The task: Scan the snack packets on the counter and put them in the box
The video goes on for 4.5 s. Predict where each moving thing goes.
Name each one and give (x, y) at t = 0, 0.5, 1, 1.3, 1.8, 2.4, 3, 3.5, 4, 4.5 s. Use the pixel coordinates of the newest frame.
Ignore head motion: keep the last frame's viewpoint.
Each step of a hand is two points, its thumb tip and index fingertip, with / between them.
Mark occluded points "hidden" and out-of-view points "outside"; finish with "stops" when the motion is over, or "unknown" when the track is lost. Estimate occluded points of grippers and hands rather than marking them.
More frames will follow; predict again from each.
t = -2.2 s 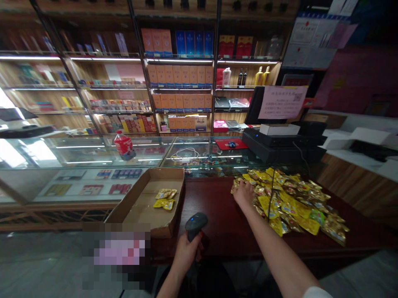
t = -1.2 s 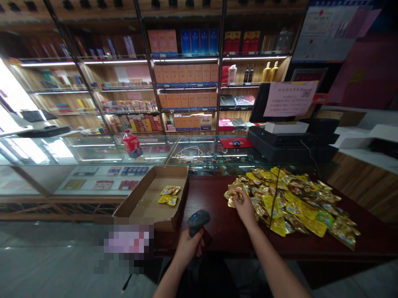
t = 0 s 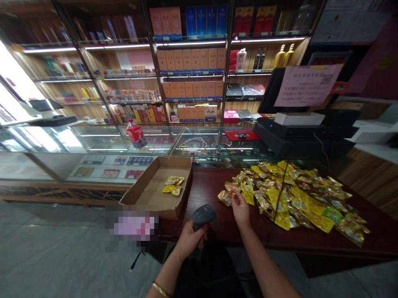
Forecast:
gold foil snack packet: (228, 195) (181, 183) (160, 188) stops
gold foil snack packet: hidden (234, 188) (234, 188) (232, 190) (232, 186) (230, 196) (229, 196) (202, 184) (169, 203) (169, 203)
yellow snack packet: hidden hidden hidden hidden hidden hidden hidden (249, 196) (240, 193) (231, 191)
left hand: (211, 224)/(206, 236) (210, 219)/(205, 231) (210, 220)/(205, 228) (210, 220)/(205, 227) (209, 220)/(205, 229) (211, 227)/(206, 236) (211, 226)/(205, 236) (209, 220)/(205, 226) stops
right hand: (231, 196)/(231, 190) (187, 179)/(186, 171) (235, 183)/(241, 179) (233, 188)/(236, 182) (228, 185)/(230, 182) (232, 194)/(231, 188) (231, 195)/(230, 188) (203, 181)/(202, 177) (238, 186)/(237, 182) (230, 190)/(234, 182)

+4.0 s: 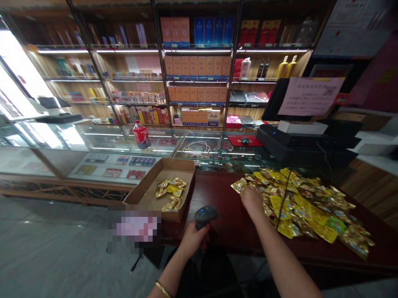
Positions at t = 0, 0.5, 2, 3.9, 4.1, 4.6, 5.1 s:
yellow snack packet: (243, 198) (235, 195) (227, 201) (177, 197) stops
gold foil snack packet: (239, 185) (239, 185) (239, 185) hidden (232, 201) stops
left hand: (212, 223)/(208, 230) (212, 223)/(208, 229) (211, 223)/(207, 231) (214, 225)/(209, 235) (216, 228)/(210, 235) stops
right hand: (240, 191)/(239, 187) (233, 194)/(237, 186) (229, 200)/(231, 194) unknown

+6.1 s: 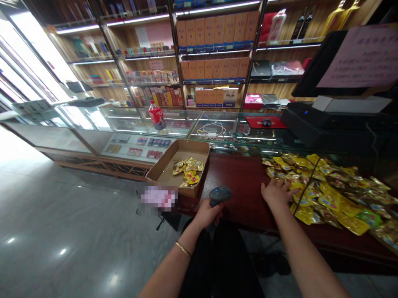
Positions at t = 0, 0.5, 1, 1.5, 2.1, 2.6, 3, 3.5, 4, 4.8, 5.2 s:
yellow snack packet: hidden hidden (276, 180) (258, 178) (247, 181) (246, 181) (222, 170) (166, 176) stops
gold foil snack packet: hidden hidden hidden hidden hidden hidden hidden hidden (264, 190) (245, 184) (244, 185)
right hand: (265, 183)/(273, 180) (276, 183)/(276, 179) (280, 185)/(282, 179) (255, 174)/(258, 173) (246, 183)/(247, 180) (247, 183)/(248, 180) (222, 170)/(223, 168) (256, 178)/(253, 174) (268, 190)/(268, 184) (245, 189)/(247, 183) (244, 189)/(246, 184)

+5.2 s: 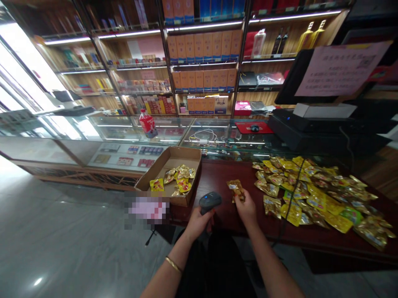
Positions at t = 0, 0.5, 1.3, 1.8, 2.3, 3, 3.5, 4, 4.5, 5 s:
gold foil snack packet: (236, 190) (236, 187) (180, 185) (180, 185) (180, 185) (180, 185) (180, 185) hidden hidden hidden
gold foil snack packet: (272, 206) (272, 206) (272, 206) (242, 190) (235, 191) (236, 189) (191, 170) (183, 172) stops
gold foil snack packet: hidden hidden hidden (267, 188) (267, 188) (267, 188) (267, 188) (261, 185) (241, 190) (239, 189)
right hand: (237, 195)/(238, 189) (236, 190)/(239, 184) (268, 198)/(275, 196) (242, 192)/(246, 187) (236, 195)/(237, 188) (236, 194)/(239, 187) (203, 168)/(203, 162) (264, 185)/(263, 180) (239, 185)/(240, 183) (245, 186)/(241, 183)

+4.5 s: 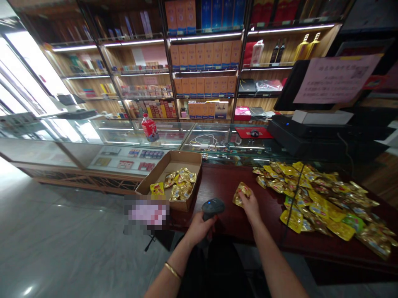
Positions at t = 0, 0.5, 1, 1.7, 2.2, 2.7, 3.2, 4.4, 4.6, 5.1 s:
gold foil snack packet: (241, 195) (240, 194) (239, 195) (238, 195) (236, 194) (185, 183) (185, 183) (185, 183) (185, 183) hidden
gold foil snack packet: hidden hidden hidden hidden (263, 180) (263, 180) (258, 182) (242, 193) (241, 193) (184, 178)
right hand: (240, 190)/(241, 187) (245, 191)/(242, 187) (244, 190)/(241, 188) (243, 190)/(239, 188) (242, 191)/(240, 189) (201, 167)/(201, 165) (243, 188)/(249, 183) (247, 190)/(245, 185) (247, 189)/(245, 185) (202, 162)/(203, 156)

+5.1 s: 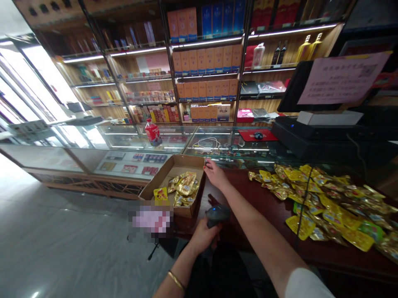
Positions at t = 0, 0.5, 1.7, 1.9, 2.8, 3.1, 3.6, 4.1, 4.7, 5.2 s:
gold foil snack packet: (254, 176) hidden (241, 197) (241, 198) (184, 172) stops
yellow snack packet: (266, 175) (266, 175) (266, 175) (266, 175) (266, 175) (263, 174) (240, 193) (249, 196) stops
right hand: (205, 167)/(207, 160) (245, 184)/(243, 180) (248, 193)/(251, 199) (248, 193)/(251, 199) (220, 168)/(221, 166) (255, 179)/(262, 176) (245, 197)/(245, 188) (251, 195)/(252, 194) stops

